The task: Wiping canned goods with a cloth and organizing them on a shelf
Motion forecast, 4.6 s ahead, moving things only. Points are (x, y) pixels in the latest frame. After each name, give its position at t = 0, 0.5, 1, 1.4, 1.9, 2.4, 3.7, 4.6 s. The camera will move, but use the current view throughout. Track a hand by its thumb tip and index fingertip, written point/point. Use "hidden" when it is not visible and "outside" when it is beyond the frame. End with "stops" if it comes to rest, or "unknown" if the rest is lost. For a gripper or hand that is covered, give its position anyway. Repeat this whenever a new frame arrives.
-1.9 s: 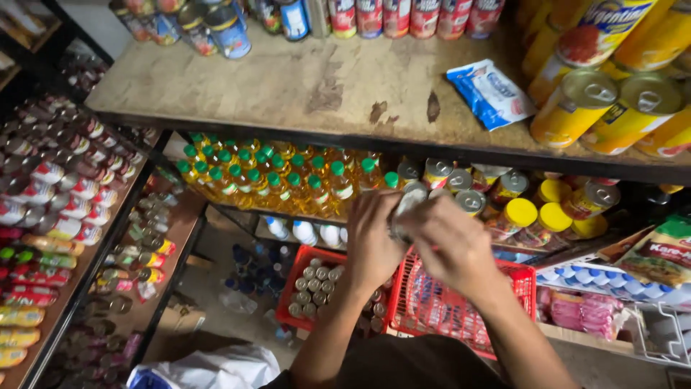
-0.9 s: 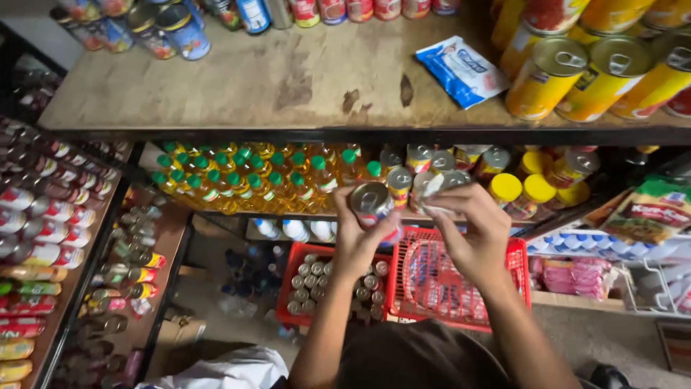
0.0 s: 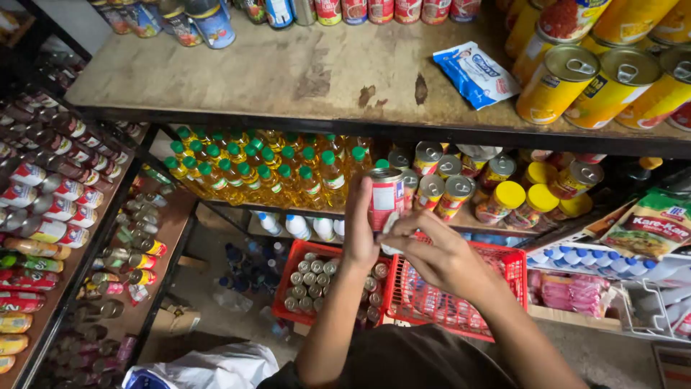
red Don Primo can: (385, 200) (403, 219) (401, 207) (416, 212) (416, 203) (423, 199) (402, 179) (361, 125)
white wiping cloth: (390, 234) (416, 216) (402, 253) (422, 236) (432, 224) (442, 169) (439, 195) (390, 130)
left hand: (374, 185)/(386, 177) (395, 198)/(404, 196) (396, 196)/(406, 176) (399, 190)/(409, 180) (416, 187)/(418, 167) (413, 174)/(425, 151) (380, 152)/(413, 159) (340, 161)/(310, 108)
right hand: (400, 237)/(406, 247) (422, 229)/(424, 231) (425, 246)/(416, 250) (435, 235)/(420, 234) (444, 222)/(434, 227) (448, 186)/(438, 184) (445, 207)/(434, 199) (360, 140)/(370, 121)

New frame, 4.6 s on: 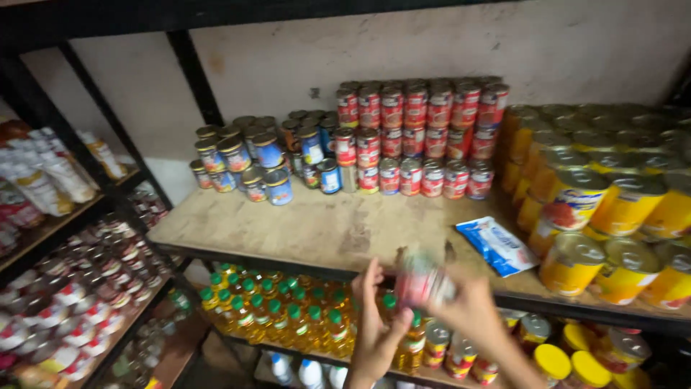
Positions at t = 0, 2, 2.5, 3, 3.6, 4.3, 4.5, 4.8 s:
red Don Primo can: hidden outside outside outside (342, 373) (334, 355) (326, 350) (332, 342)
white wiping cloth: (444, 287) hidden hidden hidden (331, 347) (356, 334) outside (323, 379)
left hand: (411, 318)/(380, 265) outside outside outside (314, 351)/(330, 328) (312, 338)/(342, 314) (303, 333)/(334, 309) (310, 330)/(338, 311)

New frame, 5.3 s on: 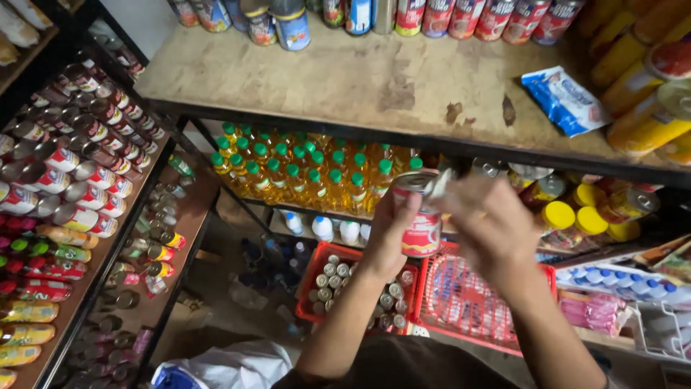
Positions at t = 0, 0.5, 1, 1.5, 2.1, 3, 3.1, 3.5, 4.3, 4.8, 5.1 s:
red Don Primo can: (418, 214) (431, 193) (430, 192) (416, 197) (421, 176) (397, 168) (393, 171) (378, 175) (370, 186) (371, 189) (414, 197)
white wiping cloth: (438, 188) (446, 226) (438, 190) (425, 197) (417, 211) (436, 171) (431, 167) (394, 200) (385, 203) (391, 199) (444, 201)
left hand: (406, 189)/(421, 171) (418, 171)/(440, 165) (409, 169)/(435, 168) (398, 166)/(415, 165) (405, 159)/(412, 143) (380, 156)/(394, 157) (378, 159)/(393, 161) (360, 158)/(382, 164) (344, 168)/(374, 173) (351, 173)/(369, 175) (433, 211)/(411, 168)
right hand: (442, 223)/(426, 225) (455, 210)/(445, 201) (448, 220)/(435, 207) (440, 208)/(420, 207) (435, 206)/(429, 198) (434, 174)/(436, 180) (426, 180)/(425, 188) (409, 195)/(406, 206) (385, 207)/(382, 214) (406, 209)/(405, 214) (453, 205)/(451, 199)

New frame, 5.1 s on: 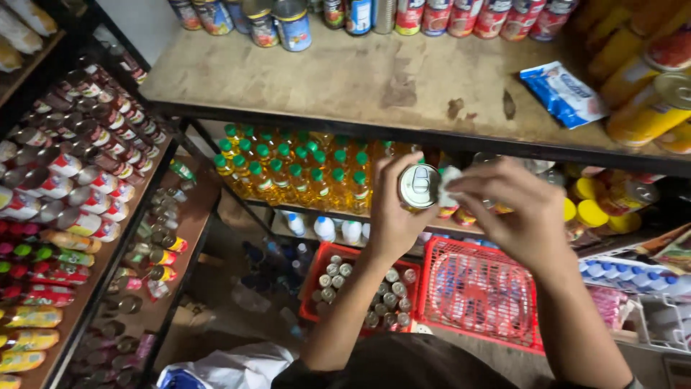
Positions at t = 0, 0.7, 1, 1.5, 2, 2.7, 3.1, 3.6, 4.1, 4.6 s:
red Don Primo can: (418, 187) (481, 204) (468, 196) (459, 190) (468, 188) (510, 186) (515, 173) (566, 58) outside outside
white wiping cloth: (448, 187) (496, 183) (483, 193) (478, 194) (480, 185) (523, 184) hidden hidden hidden outside
left hand: (438, 200)/(415, 157) (485, 200)/(473, 174) (470, 192)/(467, 167) (473, 202)/(459, 164) (455, 182)/(462, 158) (499, 192)/(495, 158) (528, 177)/(493, 154) (563, 136)/(499, 96) (431, 193)/(405, 178) (438, 203)/(418, 187)
right hand: (458, 191)/(455, 186) (490, 189)/(489, 197) (485, 202)/(482, 211) (473, 192)/(476, 193) (468, 177)/(469, 177) (536, 191)/(531, 187) (552, 192)/(544, 201) (537, 83)/(550, 74) outside outside

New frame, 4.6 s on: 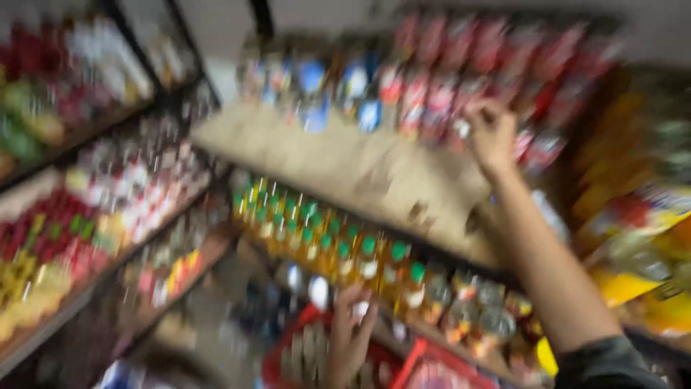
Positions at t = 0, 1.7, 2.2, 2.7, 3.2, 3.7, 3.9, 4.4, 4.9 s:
red Argentina can: hidden (303, 370) (320, 343) (357, 313) (343, 293) (357, 312) (361, 270) (420, 296) (427, 312)
white wiping cloth: (461, 129) hidden (323, 366) (358, 296) (334, 342) (366, 289) (345, 315) (408, 325) (441, 306)
left hand: (374, 307)/(363, 285) (312, 370)/(295, 361) (302, 335)/(314, 324) (348, 283)/(373, 275) (337, 281)/(363, 263) (360, 285)/(378, 277) (364, 268)/(377, 250) (416, 284)/(422, 261) (421, 283)/(439, 273)
right hand: (466, 116)/(469, 110) outside (325, 372)/(320, 354) (367, 311)/(358, 312) (369, 335)/(368, 321) (374, 298)/(356, 298) (374, 315)/(361, 318) (426, 316)/(417, 327) (445, 327)/(434, 323)

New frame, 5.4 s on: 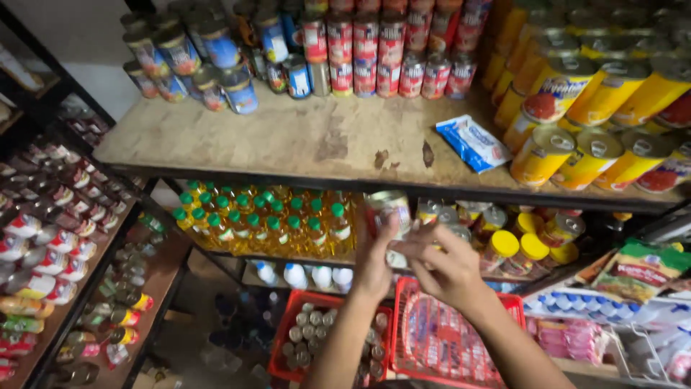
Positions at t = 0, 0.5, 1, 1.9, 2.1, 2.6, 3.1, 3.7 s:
red Argentina can: (389, 225) (390, 237) (357, 207) (395, 204) (397, 208) (401, 207) (393, 221) (409, 219)
white wiping cloth: (396, 254) (386, 206) (383, 208) (420, 209) (432, 208) (460, 198) (407, 237) (425, 219)
left hand: (393, 212)/(387, 196) (375, 216)/(377, 200) (342, 190)/(366, 191) (371, 185)/(400, 193) (376, 187)/(406, 197) (418, 216)/(399, 187) (408, 226)/(400, 196) (412, 226)/(413, 196)
right hand: (411, 237)/(406, 245) (393, 217)/(388, 221) (382, 216)/(379, 219) (423, 218)/(421, 226) (430, 216)/(432, 226) (457, 198)/(459, 196) (417, 232)/(418, 232) (425, 228)/(424, 228)

